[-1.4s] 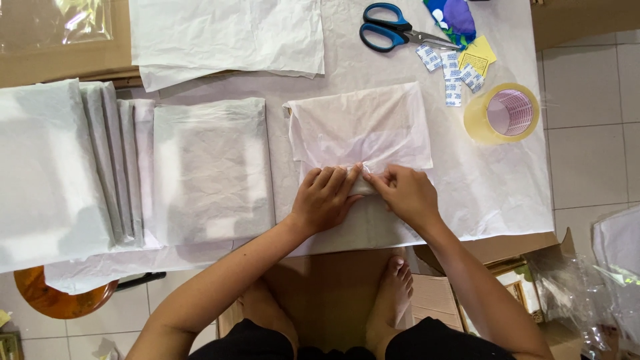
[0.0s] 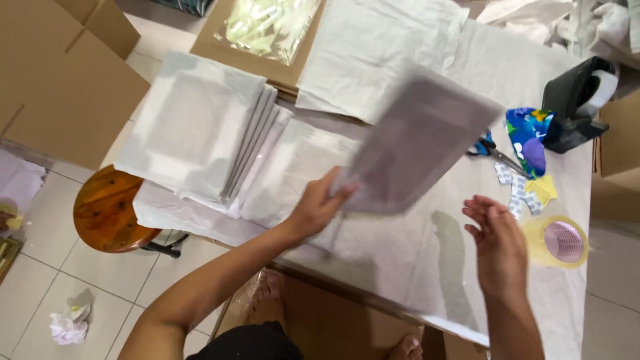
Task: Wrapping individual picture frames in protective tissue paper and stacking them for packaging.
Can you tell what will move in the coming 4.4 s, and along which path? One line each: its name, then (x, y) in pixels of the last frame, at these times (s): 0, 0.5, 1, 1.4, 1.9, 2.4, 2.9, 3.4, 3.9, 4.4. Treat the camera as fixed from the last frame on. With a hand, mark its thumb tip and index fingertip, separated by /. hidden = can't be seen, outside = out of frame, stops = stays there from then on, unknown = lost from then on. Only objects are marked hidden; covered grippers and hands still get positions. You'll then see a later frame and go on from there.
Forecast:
tissue-wrapped picture frame: (418, 140) (311, 176) (315, 183) stops
stack of white tissue sheets: (375, 50) (375, 50) (375, 50) (375, 50) (382, 43) (398, 49) (409, 49) (460, 69) (464, 61) (464, 61)
clear plastic bags: (268, 25) (268, 25) (268, 25) (268, 25) (268, 25) (268, 15) (277, 13) (281, 22) (391, 13) (440, 65)
left hand: (354, 186)/(355, 188) (279, 188)/(277, 182) (290, 195)/(264, 189) (313, 63)/(299, 54) (283, 52)/(261, 31) (288, 59)/(263, 45) (292, 78)/(278, 66) (273, 64)/(273, 66) (373, 65)/(378, 65) (374, 99)/(377, 73)
right hand: (492, 209)/(479, 198) (356, 234)/(351, 214) (389, 220)/(378, 211) (387, 144)/(390, 127) (373, 130)/(370, 105) (383, 132)/(376, 106) (394, 126)/(391, 108) (430, 132)/(422, 117) (428, 117)/(431, 107) (406, 143)/(410, 107)

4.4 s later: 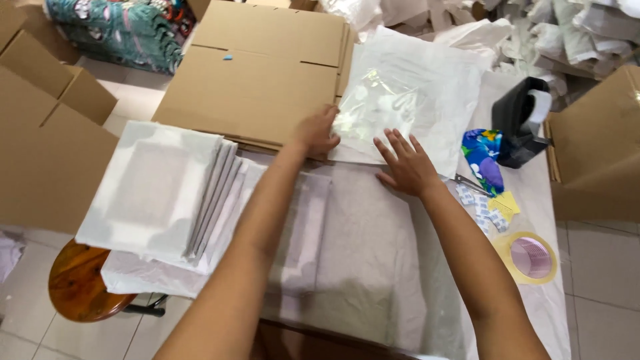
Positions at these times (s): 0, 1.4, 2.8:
flattened cardboard box: (255, 75) (185, 52) hidden
left hand: (339, 136)/(339, 112) (205, 12)/(207, 3) unknown
right hand: (375, 173)/(373, 140) (397, 158)/(385, 140) (395, 166)/(386, 140)

